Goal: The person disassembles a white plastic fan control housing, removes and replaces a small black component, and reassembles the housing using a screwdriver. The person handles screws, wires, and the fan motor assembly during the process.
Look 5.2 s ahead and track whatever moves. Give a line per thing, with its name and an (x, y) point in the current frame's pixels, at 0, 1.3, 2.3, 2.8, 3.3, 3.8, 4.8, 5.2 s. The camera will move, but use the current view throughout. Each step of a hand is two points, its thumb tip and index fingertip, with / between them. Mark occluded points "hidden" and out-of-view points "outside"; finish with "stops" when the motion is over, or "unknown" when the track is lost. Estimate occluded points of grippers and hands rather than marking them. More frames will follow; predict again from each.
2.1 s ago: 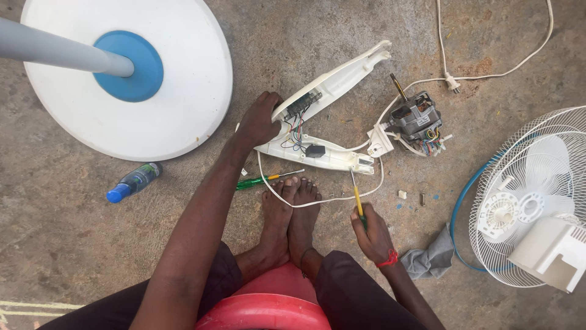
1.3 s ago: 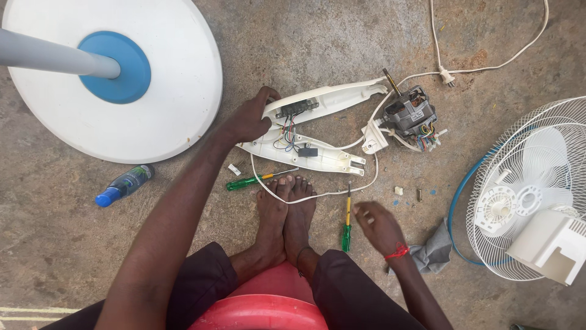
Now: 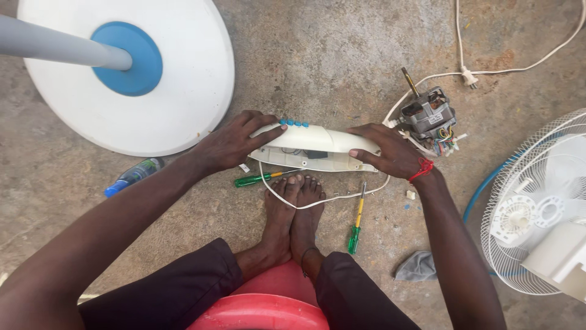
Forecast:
white housing cover with blue buttons: (313, 139) (307, 149) (304, 157) stops
white housing back shell: (313, 162) (308, 168) (305, 138) (307, 139) (310, 139) stops
left hand: (253, 151)/(282, 126) (258, 167)/(274, 124) (275, 166)/(271, 137) (275, 169)/(277, 138) (281, 173)/(277, 137) (292, 174)/(279, 141) (282, 170)/(281, 141) (286, 173)/(282, 144)
right hand: (350, 155)/(348, 130) (331, 173)/(339, 138) (330, 177)/(335, 146) stops

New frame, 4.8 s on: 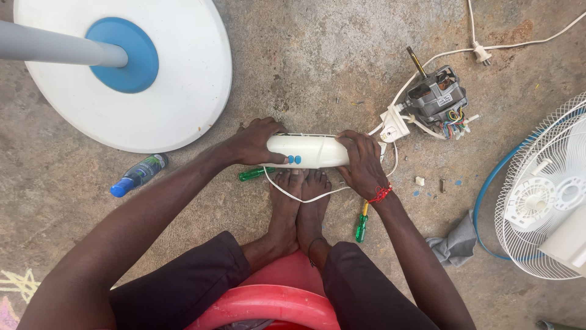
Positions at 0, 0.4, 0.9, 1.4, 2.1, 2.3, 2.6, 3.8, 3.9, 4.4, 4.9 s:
white housing cover with blue buttons: (309, 151) (308, 152) (309, 153) (312, 160) (328, 101) (318, 90) (320, 95) (324, 102) (325, 101) (318, 87) (321, 96)
white housing back shell: (307, 135) (306, 137) (307, 139) (316, 142) stops
left hand: (285, 165)/(283, 135) (288, 168)/(285, 137) (292, 174)/(288, 134) (270, 176)/(283, 139) (272, 149)/(278, 117) (268, 142)/(272, 111) (265, 143)/(272, 108) (275, 141)/(274, 105) (275, 140)/(273, 104) (273, 131)/(272, 106) (272, 136)/(272, 109)
right hand: (337, 169)/(339, 139) (336, 170)/(339, 139) (335, 169)/(337, 138) (340, 176)/(344, 146) (323, 165)/(335, 135) (296, 167)/(304, 122) (294, 162)/(294, 127) (327, 153)/(327, 136) stops

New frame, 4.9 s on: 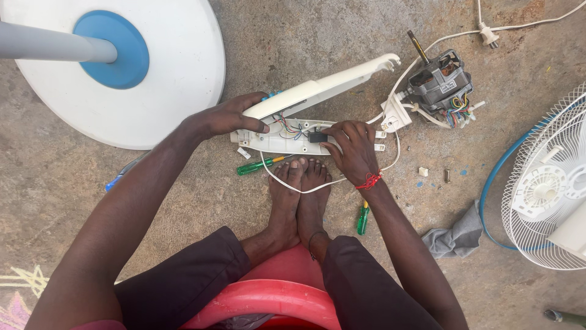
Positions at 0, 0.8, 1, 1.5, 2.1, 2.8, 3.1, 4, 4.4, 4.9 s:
white housing cover with blue buttons: (319, 88) (319, 98) (321, 103) (318, 101) (318, 114) (316, 121) (317, 122) (317, 133) (312, 132) (309, 121)
white housing back shell: (302, 140) (302, 140) (302, 140) (302, 140) (302, 140) (302, 140) (302, 140) (343, 137) (361, 131) (367, 125)
metal fan motor with white bracket: (440, 81) (440, 81) (440, 81) (440, 81) (440, 81) (440, 81) (440, 81) (440, 81) (449, 73) (458, 73)
left hand: (268, 131)/(269, 102) (270, 143)/(271, 103) (270, 145)/(272, 103) (271, 140)/(270, 102) (264, 151)/(274, 105) (263, 157)/(274, 112) (263, 160)/(276, 113) (268, 171)/(280, 121) (267, 169)/(272, 122) (268, 167)/(266, 120)
right hand: (322, 145)/(326, 131) (287, 165)/(288, 133) (285, 167)/(287, 133) (278, 161)/(276, 133) (278, 163)/(282, 134) (282, 164)/(285, 138) (314, 164)/(307, 153) (385, 143)/(389, 101) (381, 139)/(369, 100) (377, 125)/(382, 94)

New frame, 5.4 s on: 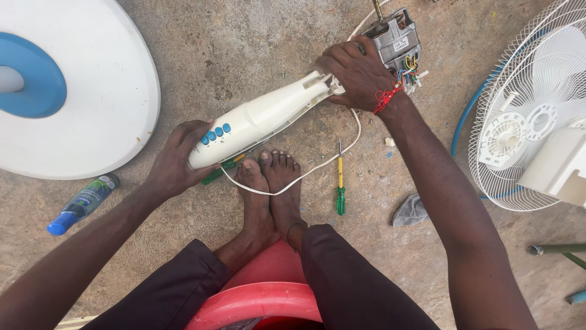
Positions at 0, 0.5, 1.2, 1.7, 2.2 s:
white housing cover with blue buttons: (259, 117) (264, 118) (258, 121) (243, 128) (243, 125)
white housing back shell: (272, 134) (271, 136) (263, 139) (250, 145) (254, 141)
metal fan motor with white bracket: (394, 40) (393, 40) (388, 46) (362, 59) (370, 54)
left hand: (219, 171)/(212, 123) (220, 170)/(219, 125) (222, 165)/(219, 122) (201, 175)/(200, 127) (203, 172)/(198, 125)
right hand: (327, 102)/(321, 63) (330, 102)/(313, 72) (318, 110)/(305, 82) (303, 122)/(297, 91) (309, 120)/(310, 96)

